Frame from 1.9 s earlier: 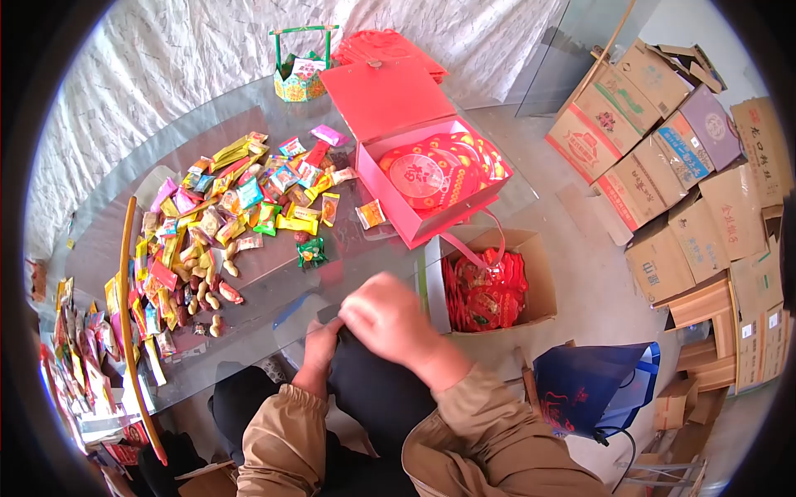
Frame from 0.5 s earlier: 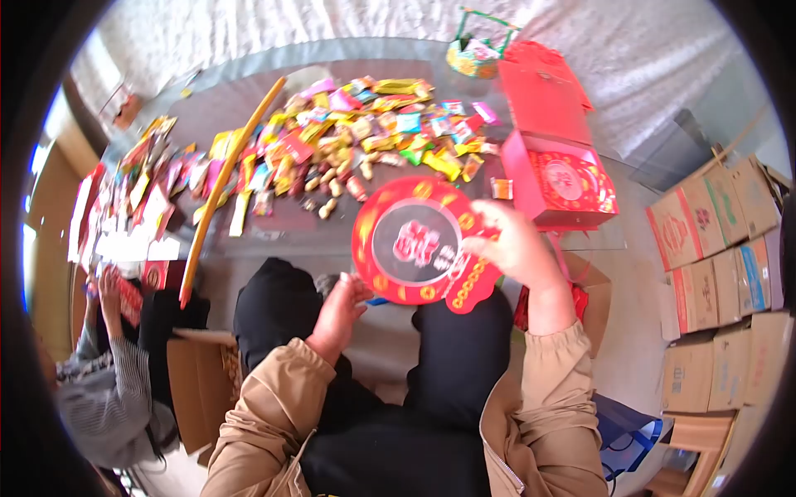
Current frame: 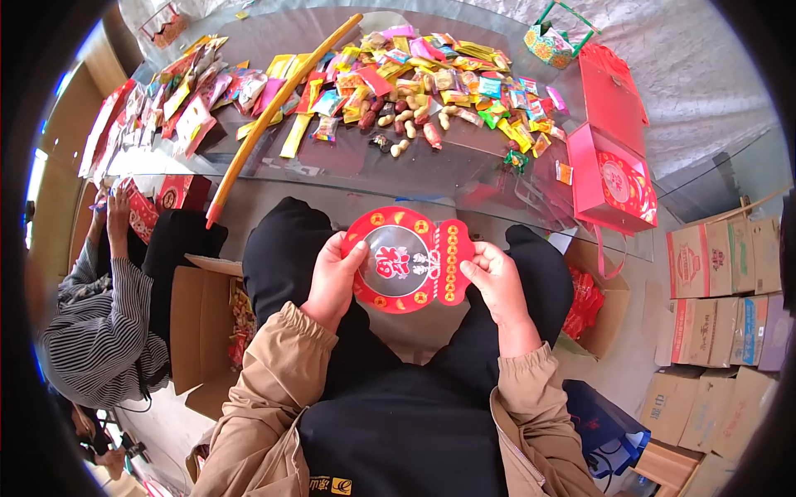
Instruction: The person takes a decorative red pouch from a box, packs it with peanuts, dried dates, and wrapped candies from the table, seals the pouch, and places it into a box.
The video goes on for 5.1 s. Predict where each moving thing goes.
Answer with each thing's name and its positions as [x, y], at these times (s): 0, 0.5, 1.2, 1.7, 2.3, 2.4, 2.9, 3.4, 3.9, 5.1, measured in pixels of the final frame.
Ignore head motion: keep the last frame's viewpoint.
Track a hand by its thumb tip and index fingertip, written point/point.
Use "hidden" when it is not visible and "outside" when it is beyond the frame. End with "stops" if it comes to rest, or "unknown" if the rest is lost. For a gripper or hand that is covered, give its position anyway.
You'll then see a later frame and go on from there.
red decorative pouch with clear window: [403, 261] [411, 266] [406, 258] [410, 258] [399, 251] [403, 246] [429, 270] [424, 259] [413, 271] [429, 330]
left hand: [362, 242]/[361, 242] [413, 308]/[411, 236] [411, 292]/[395, 221] [414, 291]/[398, 220] [418, 283]/[430, 250] [421, 291]/[429, 248] [391, 244]/[397, 243] [388, 251]/[393, 254] [380, 243]/[378, 230] [418, 361]/[447, 304]
right hand: [460, 260]/[460, 244] [419, 264]/[426, 245] [425, 245]/[428, 235] [437, 245]/[441, 238] [409, 279]/[404, 258] [417, 278]/[410, 253] [472, 316]/[452, 290] [468, 316]/[446, 282] [449, 314]/[434, 284] [419, 367]/[422, 334]

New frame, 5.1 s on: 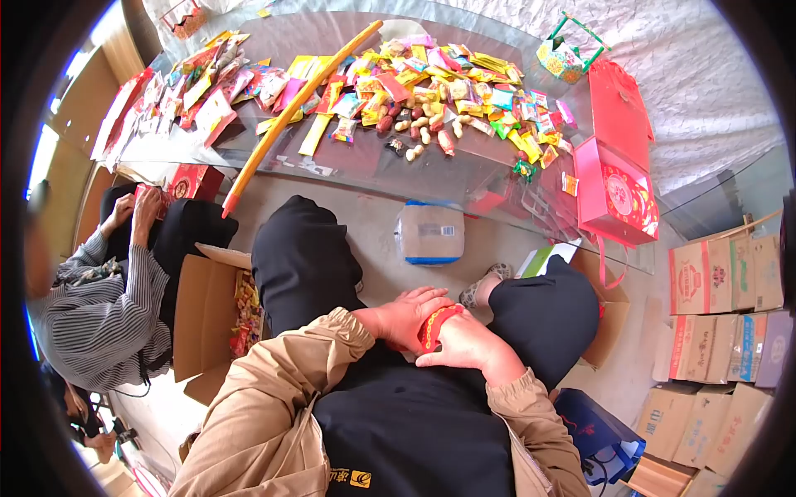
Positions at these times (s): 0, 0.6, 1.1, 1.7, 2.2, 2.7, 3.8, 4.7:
red decorative pouch with clear window: [434, 328] [435, 277] [429, 248] [425, 250] [459, 265] [464, 232] [456, 219] [453, 214]
pink-red wrapped candy: [445, 143] [445, 143] [445, 143] [457, 147] [466, 151] hidden hidden hidden
peanut in shell: [458, 127] [458, 127] [458, 127] hidden hidden hidden [474, 170] hidden
left hand: [422, 359]/[452, 304] [426, 300]/[453, 255] [436, 267]/[452, 246] [437, 260]/[457, 249] [448, 281]/[480, 244] [447, 257]/[489, 222] [442, 250]/[480, 214] [435, 241]/[481, 214]
right hand: [423, 363]/[427, 331] [464, 267]/[460, 244] [456, 129]/[459, 112] [451, 141]/[450, 128] [479, 146]/[469, 132] [465, 160]/[462, 148] [466, 163]/[460, 167] [517, 134]/[509, 136]

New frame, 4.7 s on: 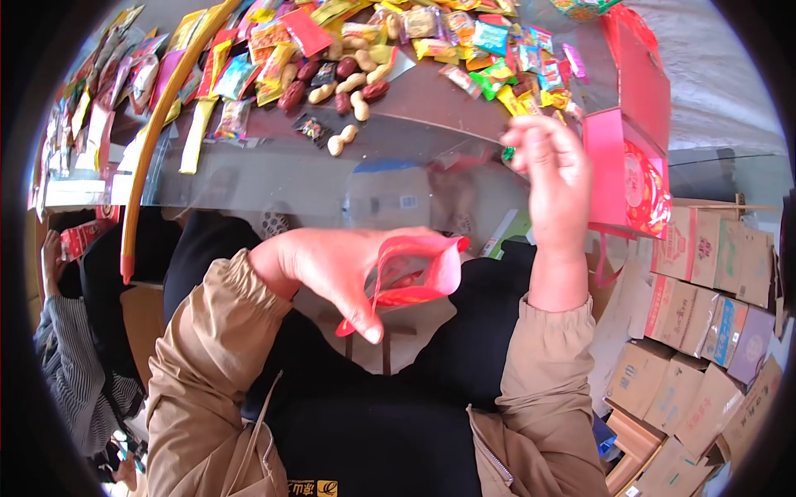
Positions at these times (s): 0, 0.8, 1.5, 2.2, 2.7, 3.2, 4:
red decorative pouch with clear window: [404, 276] [412, 260] [407, 261] [406, 326] [397, 330] [410, 306] [420, 273]
dark green wrapped candy: [509, 154] [501, 168] hidden hidden hidden hidden [431, 293]
clear-wrapped beige snack: [420, 22] [420, 22] [420, 22] [420, 22] [420, 22] [420, 22] [414, 55]
left hand: [373, 355]/[452, 254] [403, 326]/[450, 255] [389, 325]/[435, 268] [383, 357]/[446, 311] [378, 356]/[433, 314] [376, 342]/[456, 291] [390, 320]/[472, 261]
right hand: [529, 126]/[512, 122] [500, 158]/[505, 138] [468, 188]/[462, 177] [395, 177]/[395, 161] [350, 144]/[347, 102] [415, 51]/[426, 8] [419, 60]/[419, 34]

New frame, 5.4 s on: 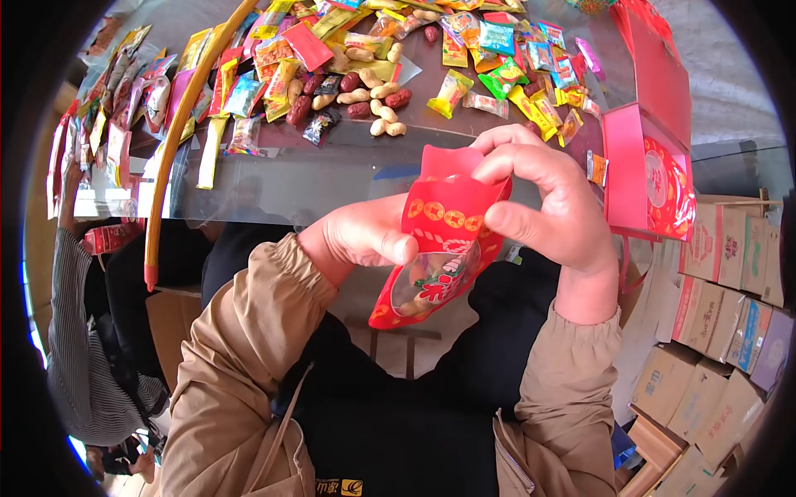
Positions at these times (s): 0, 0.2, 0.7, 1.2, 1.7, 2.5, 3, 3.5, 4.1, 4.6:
red decorative pouch with clear window: [440, 248] [453, 251] [491, 170] [457, 174] [436, 176] [432, 192] [439, 220] [441, 231] [442, 234] [433, 243]
left hand: [408, 247]/[485, 219] [436, 217]/[492, 213] [445, 146]/[484, 144] [410, 146]/[447, 143] [396, 143]/[437, 136] [413, 172]/[421, 143] [433, 218]/[440, 182] [442, 227]/[446, 190] [441, 224]/[442, 187] [433, 219]/[440, 179]
right hand: [482, 210]/[479, 183] [493, 216]/[498, 189] [534, 150]/[534, 142] [479, 172]/[477, 154] [445, 175]/[445, 146] [436, 185]/[429, 158] [572, 154]/[517, 191] [560, 179]/[509, 173] [519, 194]/[506, 176] [540, 202]/[481, 175]

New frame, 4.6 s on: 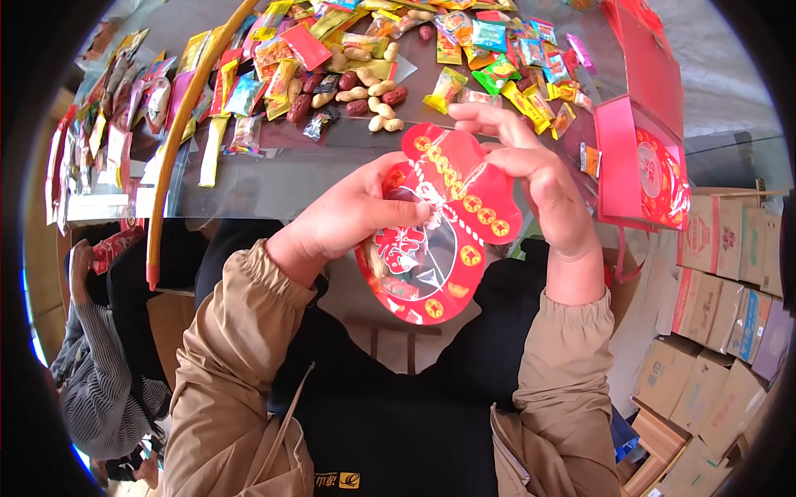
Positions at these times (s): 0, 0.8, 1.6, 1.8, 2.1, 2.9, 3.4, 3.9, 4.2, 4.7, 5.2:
red decorative pouch with clear window: [433, 230] [414, 242] [386, 252] [385, 255] [387, 247] [411, 247] [429, 224] [420, 186] [411, 191] [416, 190] [431, 183]
left hand: [432, 208]/[438, 171] [417, 184]/[471, 225] [400, 226]/[454, 218] [409, 226]/[452, 208] [405, 227]/[447, 195] [416, 232]/[451, 204] [428, 200]/[465, 192] [414, 128]/[474, 155] [406, 138]/[468, 157] [411, 146]/[467, 162] [427, 144]/[475, 162]
right hand: [532, 184]/[476, 164] [456, 211]/[467, 197] [422, 239]/[431, 223] [424, 242]/[425, 231] [427, 230]/[420, 219] [493, 152]/[486, 172] [515, 81]/[527, 64] [492, 81]/[505, 59] [492, 77]/[503, 51] [506, 72]/[515, 63] [475, 59]/[477, 36]

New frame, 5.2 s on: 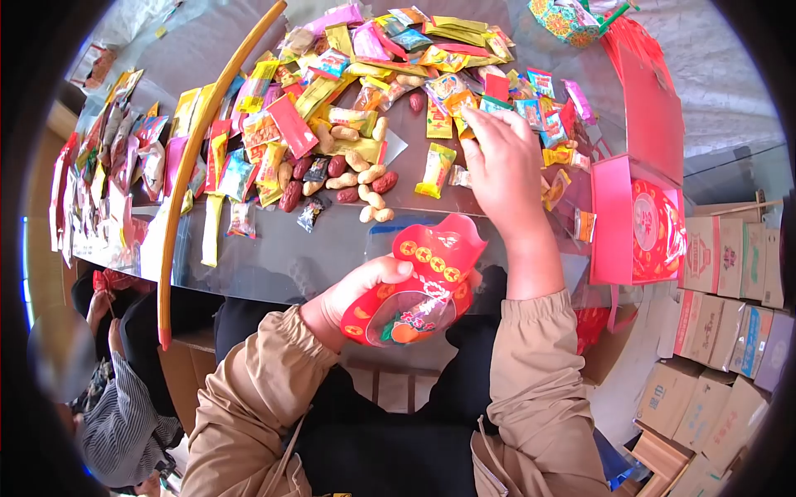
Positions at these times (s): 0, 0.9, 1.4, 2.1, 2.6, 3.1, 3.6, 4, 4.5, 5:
red decorative pouch with clear window: [417, 291] [407, 279] [397, 319] [413, 331] [438, 295] [428, 297] [422, 305] [414, 308] [416, 305] [422, 315]
orange wrapped candy: [460, 103] [458, 125] [430, 236] [433, 266] [434, 284] [426, 283] [418, 296] [401, 293] hidden hidden
bright green and yellow wrapped candy: [492, 153] [480, 171] stops
left hand: [410, 265]/[462, 257] [409, 251]/[463, 246] [389, 293]/[453, 283] [425, 295]/[458, 302] [409, 291]/[412, 284] [392, 285]/[404, 284] [405, 306]/[405, 287] [410, 309]/[405, 281] [409, 302]/[403, 277] [401, 312]/[399, 289]
right hand: [466, 141]/[467, 115] [459, 134]/[466, 129] [450, 243]/[456, 241] [453, 339]/[440, 317] [486, 273]/[478, 272] [481, 283]/[469, 271] [460, 319]/[449, 300] [446, 326]/[433, 308] [452, 297]/[446, 284] [522, 253]/[504, 266]

